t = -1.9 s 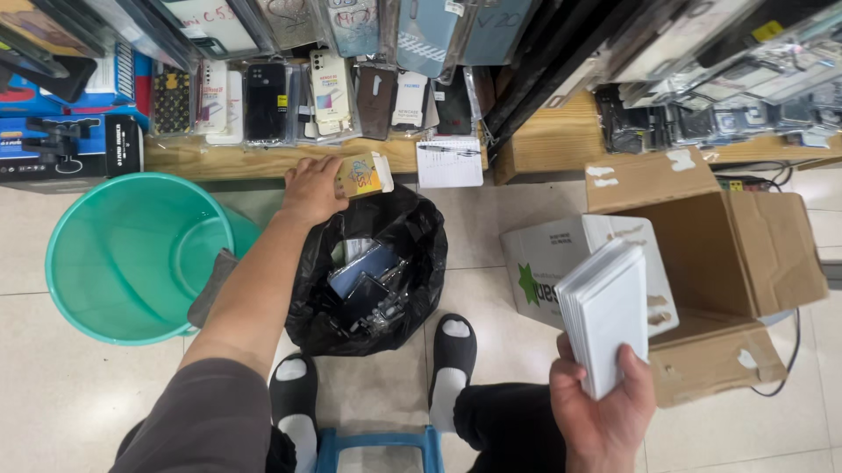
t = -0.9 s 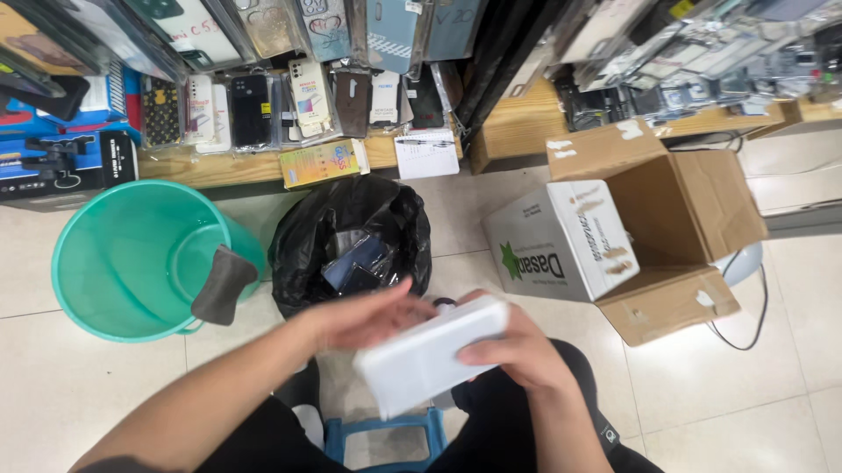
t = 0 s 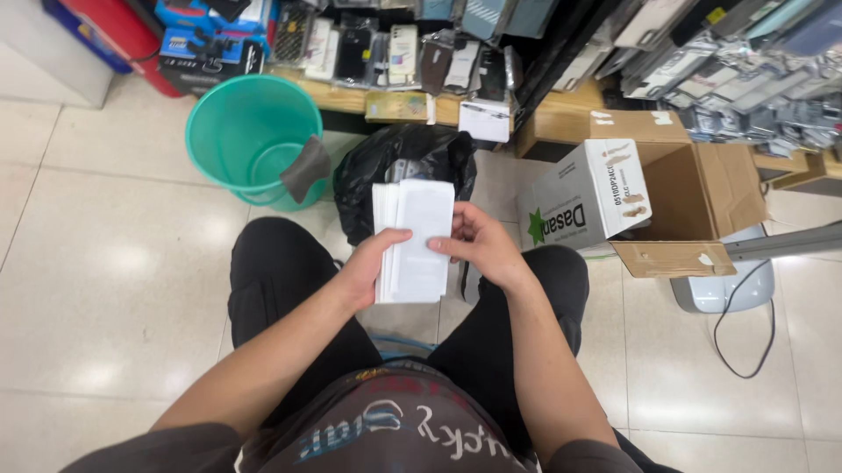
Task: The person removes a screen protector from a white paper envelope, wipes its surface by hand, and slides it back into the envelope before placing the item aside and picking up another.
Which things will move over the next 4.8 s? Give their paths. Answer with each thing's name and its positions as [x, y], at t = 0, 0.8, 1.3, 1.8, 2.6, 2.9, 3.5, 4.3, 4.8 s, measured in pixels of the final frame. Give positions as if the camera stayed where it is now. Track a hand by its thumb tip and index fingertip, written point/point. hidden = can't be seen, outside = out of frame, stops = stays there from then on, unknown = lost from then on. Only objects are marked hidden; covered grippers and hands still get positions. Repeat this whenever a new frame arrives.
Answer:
stack of white envelopes: [412, 242] [408, 190] [411, 175] [413, 175] [408, 184] [413, 190] [415, 196] [411, 189] [407, 182]
white paper envelope: [424, 242] [416, 194] [419, 178] [422, 180] [427, 187] [428, 199] [429, 208] [430, 202] [431, 198]
left hand: [422, 231]/[425, 228] [425, 200]/[433, 186] [429, 182]/[439, 175] [435, 185]/[443, 176] [428, 196]/[432, 187] [427, 209]/[432, 198] [429, 216]/[435, 204] [435, 207]/[441, 194] [432, 201]/[438, 190]
right hand: [430, 248]/[437, 213] [439, 157]/[440, 140] [443, 135]/[443, 135] [448, 152]/[450, 141] [457, 145]/[453, 146] [467, 151]/[455, 156] [462, 192]/[459, 177] [465, 171]/[468, 157] [480, 135]/[480, 131]

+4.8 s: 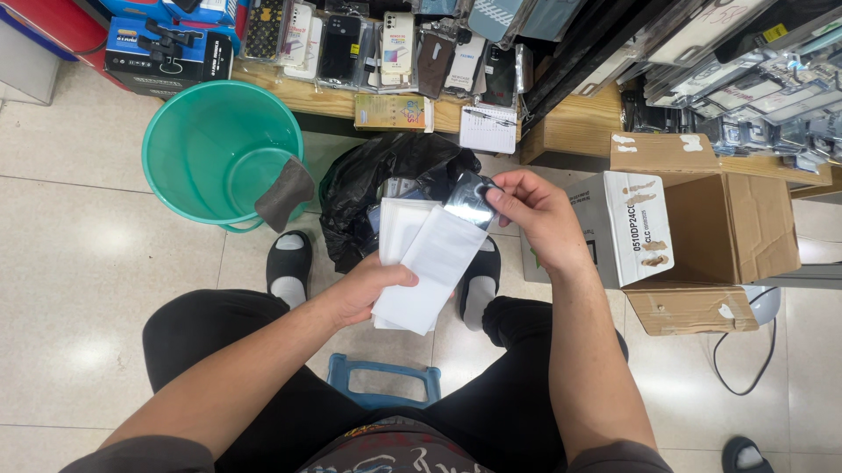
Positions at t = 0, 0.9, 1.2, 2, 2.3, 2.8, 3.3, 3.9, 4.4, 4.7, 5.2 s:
stack of white envelopes: [401, 252] [406, 266] [406, 267] [409, 272] [410, 270] [403, 268] [400, 264] stops
white paper envelope: [429, 272] [428, 279] [427, 280] [428, 282] [418, 279] [409, 274] stops
black HD screen protector: [468, 202] [468, 205] [466, 206] [529, 182] [459, 229] [420, 255] [415, 263] [413, 261] [410, 261] stops
left hand: [431, 284]/[437, 256] [415, 230]/[462, 273] [416, 229]/[462, 276] [415, 231]/[464, 278] [394, 218]/[460, 259] [376, 208]/[451, 246] [377, 211]/[450, 248] [380, 212]/[449, 247] [377, 207]/[451, 245] [388, 213]/[449, 250] [386, 210]/[447, 245]
right hand: [489, 194]/[489, 185] [501, 182]/[489, 187] [495, 189]/[486, 189] [591, 153]/[583, 151] [502, 184]/[504, 178] [433, 216]/[439, 200] [421, 220]/[432, 202] [424, 214]/[439, 205] [433, 255]/[418, 183] [421, 281]/[396, 207] [415, 288]/[391, 211]

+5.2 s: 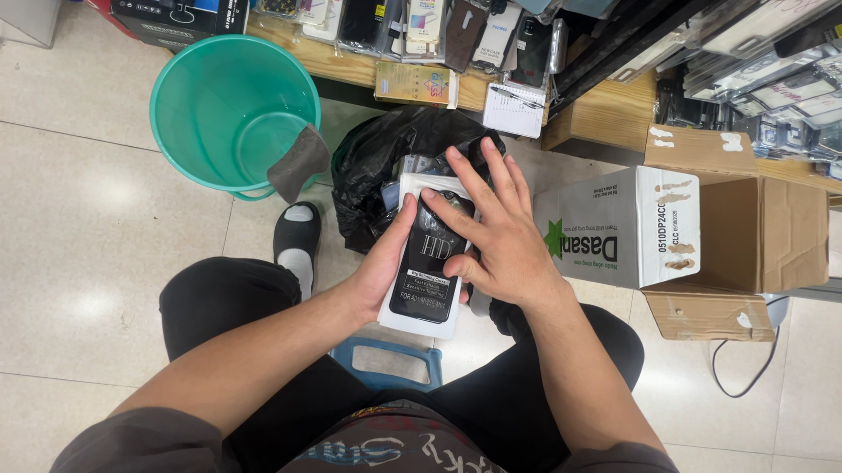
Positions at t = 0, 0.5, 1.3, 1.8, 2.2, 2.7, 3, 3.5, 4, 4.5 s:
stack of white envelopes: [418, 255] [411, 236] [375, 200] [388, 207] [413, 230] [421, 236] [422, 238] [407, 222] [396, 211] [397, 212]
white paper envelope: [426, 261] [418, 244] [385, 207] [397, 219] [416, 244] [424, 256] [426, 257] [439, 231] [436, 224] [461, 211]
black HD screen protector: [432, 255] [419, 243] [386, 204] [395, 217] [417, 243] [424, 256] [427, 257] [449, 221] [449, 220] [468, 215]
left hand: [413, 194]/[474, 236] [390, 175]/[459, 199] [339, 147]/[417, 181] [360, 156]/[433, 186] [394, 177]/[460, 209] [406, 186]/[469, 229] [411, 189]/[471, 233] [430, 201]/[438, 207] [426, 199]/[424, 196] [436, 205]/[425, 192]
right hand: [441, 281]/[419, 196] [421, 320]/[393, 231] [417, 335]/[379, 263] [439, 318]/[401, 251] [470, 297]/[430, 218] [491, 273]/[448, 206] [495, 242]/[492, 159] [440, 239]/[449, 208] [458, 223]/[452, 215] [473, 214]/[474, 208]

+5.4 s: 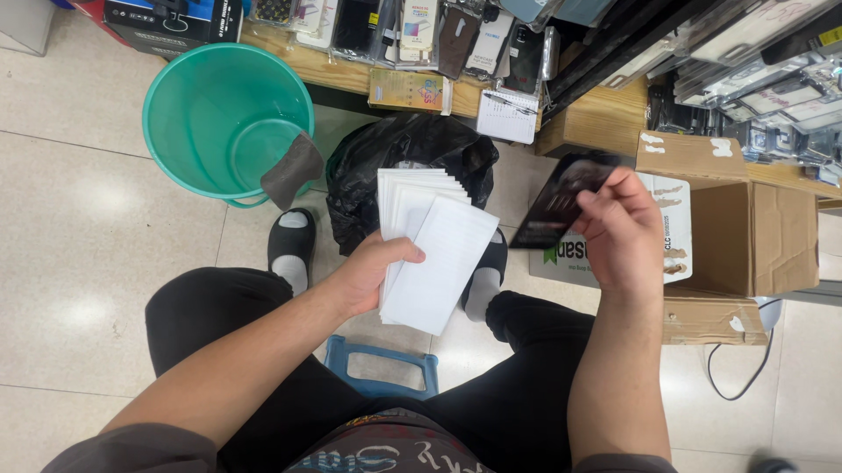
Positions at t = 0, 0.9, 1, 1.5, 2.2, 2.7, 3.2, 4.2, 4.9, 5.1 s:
stack of white envelopes: [413, 231] [419, 239] [419, 239] [415, 237] [406, 223] [404, 218] [401, 221] [402, 243] [395, 238] [388, 228]
white paper envelope: [441, 265] [438, 284] [437, 285] [434, 284] [427, 268] [418, 265] [430, 270] [435, 285] [431, 283] [426, 276]
black HD screen protector: [566, 200] [535, 177] [529, 178] [530, 179] [549, 193] [478, 247] [595, 223] [570, 224] [561, 219] [551, 212]
left hand: [433, 258]/[438, 228] [430, 275]/[440, 246] [429, 276]/[440, 245] [424, 273]/[439, 246] [419, 261]/[430, 231] [419, 255]/[424, 224] [410, 268]/[426, 232] [411, 290]/[432, 244] [407, 292]/[421, 241] [404, 283]/[414, 233]
right hand: [590, 197]/[597, 183] [564, 198]/[579, 184] [555, 198]/[574, 184] [557, 196]/[577, 183] [573, 204]/[582, 184] [493, 241]/[493, 230] [621, 228]/[625, 205] [580, 231]/[589, 226] [578, 228]/[590, 222] [572, 225]/[588, 220]

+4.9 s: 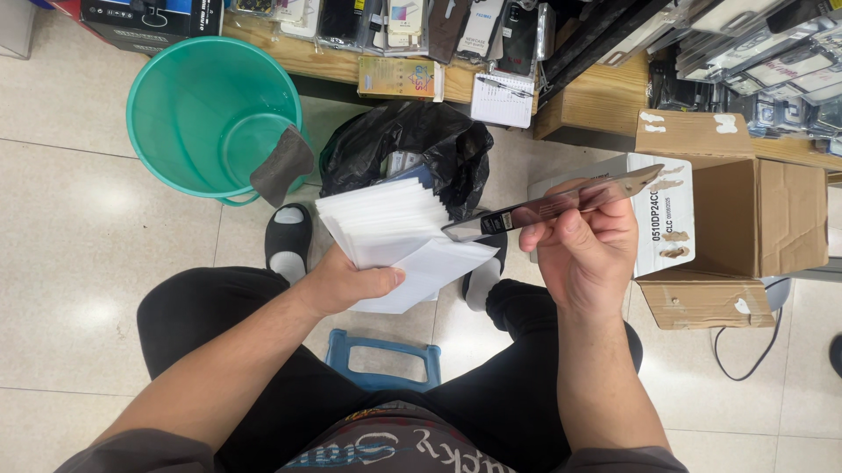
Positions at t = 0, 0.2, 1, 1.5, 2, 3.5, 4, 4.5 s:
stack of white envelopes: [385, 229] [377, 219] [394, 208] [391, 205] [394, 212] [380, 209] [358, 201] [371, 220]
white paper envelope: [424, 273] [418, 267] [417, 266] [416, 257] [415, 279] [444, 236] [527, 175] [473, 135]
black HD screen protector: [553, 204] [542, 197] [522, 184] [482, 186] [449, 206] hidden hidden hidden
white paper envelope: hidden hidden hidden hidden hidden hidden [371, 216] [382, 230]
left hand: [400, 283]/[412, 231] [396, 275]/[405, 224] [409, 259]/[413, 217] [408, 244]/[410, 217] [422, 240]/[428, 215] [413, 219]/[404, 198] [388, 190]/[385, 169] [387, 202]/[404, 189]
right hand: [570, 212]/[583, 205] [563, 209]/[580, 203] [548, 197]/[554, 182] [486, 214]/[496, 176] [473, 214]/[471, 191] [500, 201]/[497, 192] [566, 170]/[571, 169] [517, 131]/[520, 130]

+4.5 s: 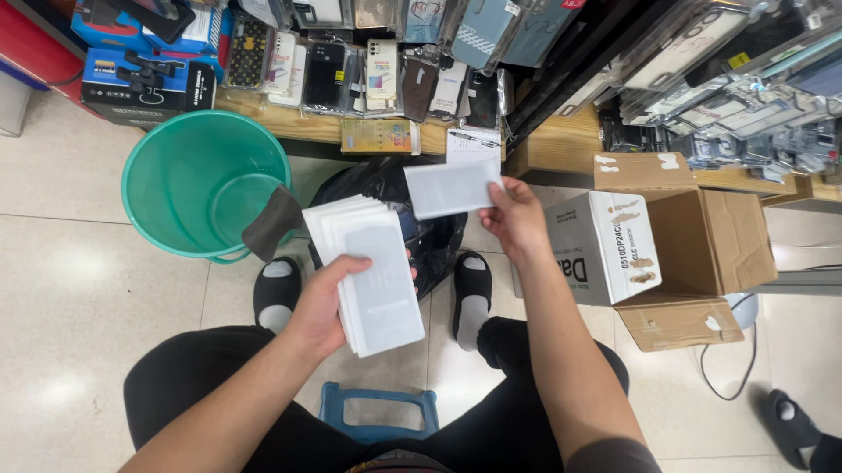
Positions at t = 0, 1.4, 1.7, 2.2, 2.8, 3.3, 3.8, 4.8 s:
stack of white envelopes: [367, 275] [357, 258] [368, 283] [371, 277] [373, 269] [373, 270] [377, 267] [397, 290]
white paper envelope: [453, 188] [381, 138] stops
white paper envelope: [378, 282] [377, 273] [395, 279] [397, 276] [401, 275] [401, 276] [400, 279] [427, 305]
left hand: [382, 258]/[395, 243] [386, 247]/[358, 241] [402, 289]/[395, 258] [409, 294]/[399, 259] [406, 292]/[398, 258] [413, 293]/[403, 260] [407, 294]/[399, 261] [426, 322]/[426, 293]
right hand: [492, 184]/[494, 182] [382, 201]/[380, 201] [420, 231]/[432, 223] [431, 230]/[434, 228] [432, 233]/[435, 216] [432, 232]/[433, 220] [443, 241]/[443, 239] [524, 195]/[525, 195]

